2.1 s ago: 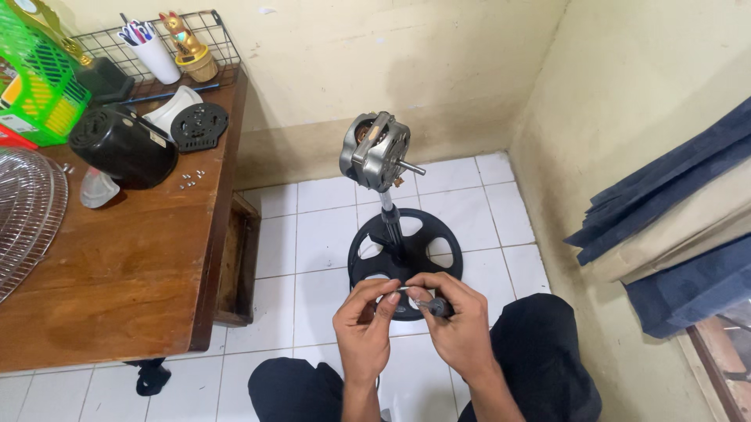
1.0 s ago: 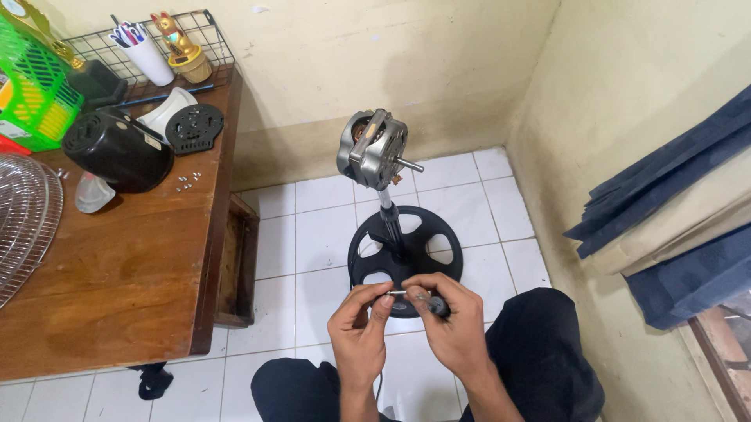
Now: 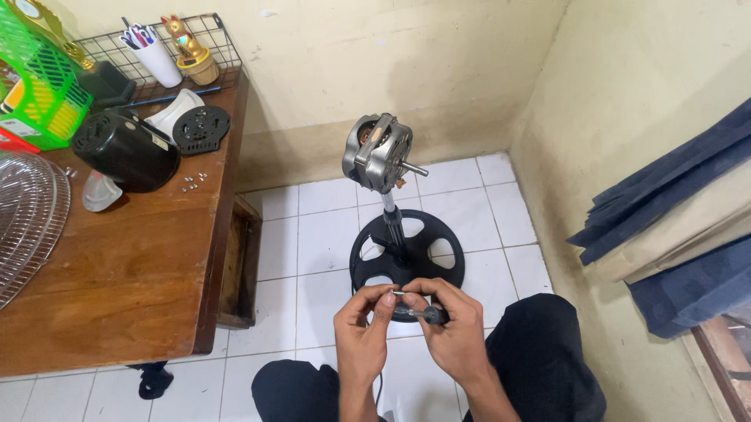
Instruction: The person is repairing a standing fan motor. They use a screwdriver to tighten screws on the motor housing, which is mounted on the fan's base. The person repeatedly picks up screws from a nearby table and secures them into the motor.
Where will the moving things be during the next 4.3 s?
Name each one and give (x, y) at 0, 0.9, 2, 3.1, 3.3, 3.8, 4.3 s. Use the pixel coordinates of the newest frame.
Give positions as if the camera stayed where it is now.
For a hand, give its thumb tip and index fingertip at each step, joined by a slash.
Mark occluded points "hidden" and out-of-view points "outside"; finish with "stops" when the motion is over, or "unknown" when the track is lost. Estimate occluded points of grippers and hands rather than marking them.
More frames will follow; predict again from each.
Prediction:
left hand: (392, 296)/(397, 291) (396, 297)/(394, 290) (395, 304)/(395, 295) (397, 300)/(397, 292) (400, 301)/(398, 291) (396, 300)/(392, 281) (378, 301)/(378, 287)
right hand: (406, 297)/(408, 288) (408, 292)/(412, 288) (409, 298)/(410, 302) (409, 300)/(411, 289) (410, 299)/(412, 290) (406, 300)/(404, 299) (391, 305)/(389, 298)

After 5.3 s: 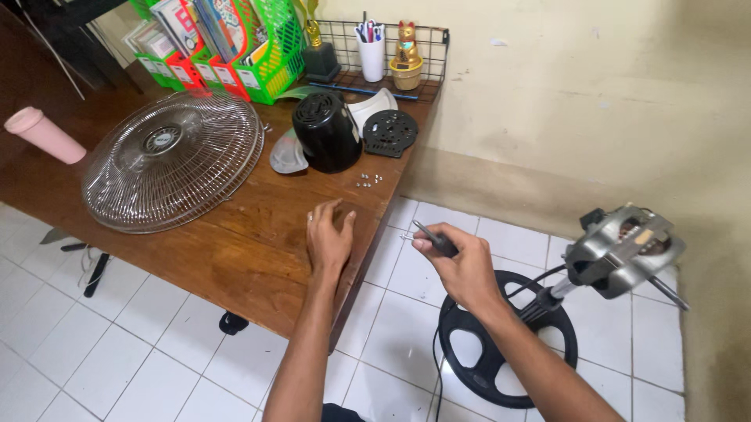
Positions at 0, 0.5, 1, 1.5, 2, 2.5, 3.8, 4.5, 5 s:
black-handled screwdriver: (437, 240) (367, 181) (358, 184) (364, 182) (410, 210) (662, 333) (692, 305) (699, 333) (714, 343)
long silver bolt: (410, 238) (387, 215) (369, 197) (354, 182) stops
metal fan motor: (622, 251) (622, 251) (622, 251) (622, 251) (622, 251) (622, 251) (615, 255) (619, 269) (628, 270)
left hand: (352, 214)/(339, 199) (354, 214)/(338, 201) (354, 213)/(340, 202) (355, 215)/(339, 201) (350, 212)/(339, 200) (399, 222)/(391, 209) (655, 244)/(660, 218) (690, 242)/(682, 250) (688, 254)/(688, 253)
right hand: (415, 242)/(419, 239) (364, 191)/(368, 184) (360, 188)/(358, 174) (369, 188)/(370, 176) (395, 211)/(396, 212) (624, 317)/(610, 304) (679, 308)/(693, 270) (678, 317)/(682, 290) (695, 347)/(685, 330)

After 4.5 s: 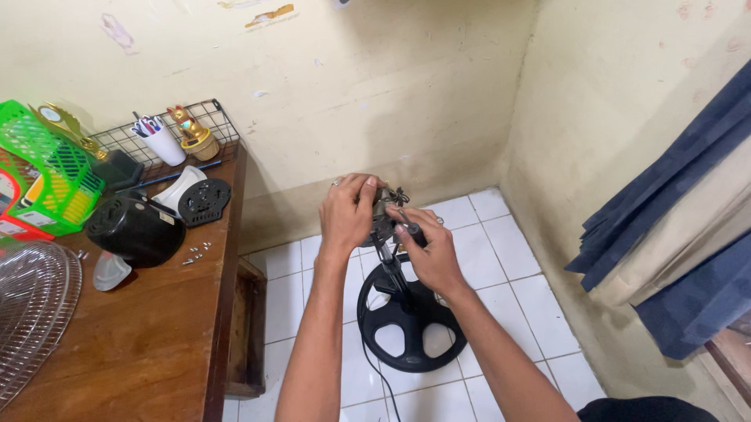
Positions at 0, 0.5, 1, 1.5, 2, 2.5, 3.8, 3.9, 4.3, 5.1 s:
black-handled screwdriver: (413, 231) (426, 232) (412, 233) (414, 234) (412, 237) (415, 236) (410, 222) (409, 222) (406, 221) (407, 216)
left hand: (371, 179)/(381, 185) (378, 187)/(384, 185) (374, 190)/(381, 185) (373, 192)/(381, 185) (372, 194)/(381, 186) stops
right hand: (398, 228)/(391, 210) (412, 241)/(414, 233) (412, 246)/(406, 218) (414, 244)/(407, 216) (408, 247)/(405, 218) (420, 229)/(401, 215) (410, 226)/(402, 211) (408, 225)/(401, 211) (409, 227)/(401, 211) (408, 225)/(418, 215)

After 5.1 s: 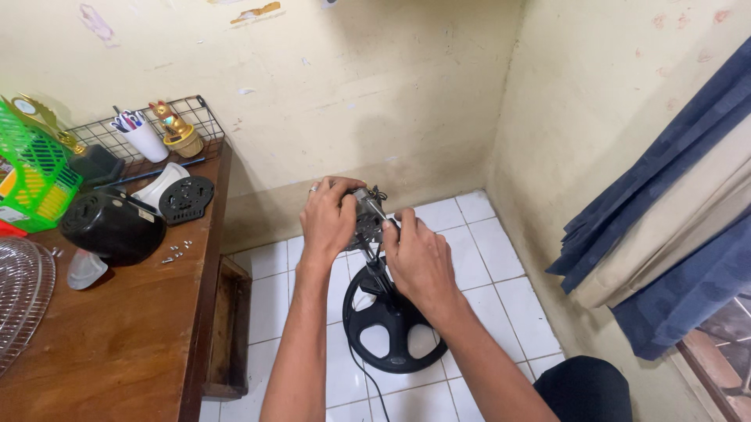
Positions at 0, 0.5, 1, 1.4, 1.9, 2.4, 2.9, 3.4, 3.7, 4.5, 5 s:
left hand: (347, 197)/(360, 187) (355, 177)/(361, 184) (354, 179)/(363, 183) (355, 180)/(363, 186) (354, 179)/(361, 185) (356, 178)/(361, 185) (357, 181)/(363, 185) (357, 184)/(362, 187) stops
right hand: (386, 226)/(396, 216) (384, 233)/(388, 213) (389, 233)/(393, 218) (386, 241)/(384, 216) (385, 237)/(385, 217) (389, 230)/(393, 226) (386, 239)/(384, 216) (386, 234)/(391, 216) (380, 246)/(377, 220) (384, 242)/(384, 213) (387, 226)/(391, 220)

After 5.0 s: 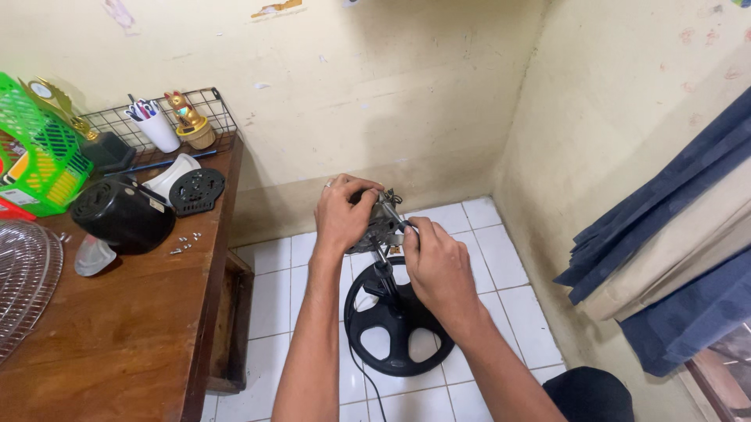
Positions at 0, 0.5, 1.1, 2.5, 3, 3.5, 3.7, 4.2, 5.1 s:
right hand: (405, 229)/(408, 224) (398, 248)/(399, 226) (401, 247)/(399, 221) (406, 230)/(413, 229) (402, 245)/(403, 224) (405, 237)/(409, 232) (401, 241)/(407, 224) (405, 233)/(414, 234) (407, 238)/(412, 239)

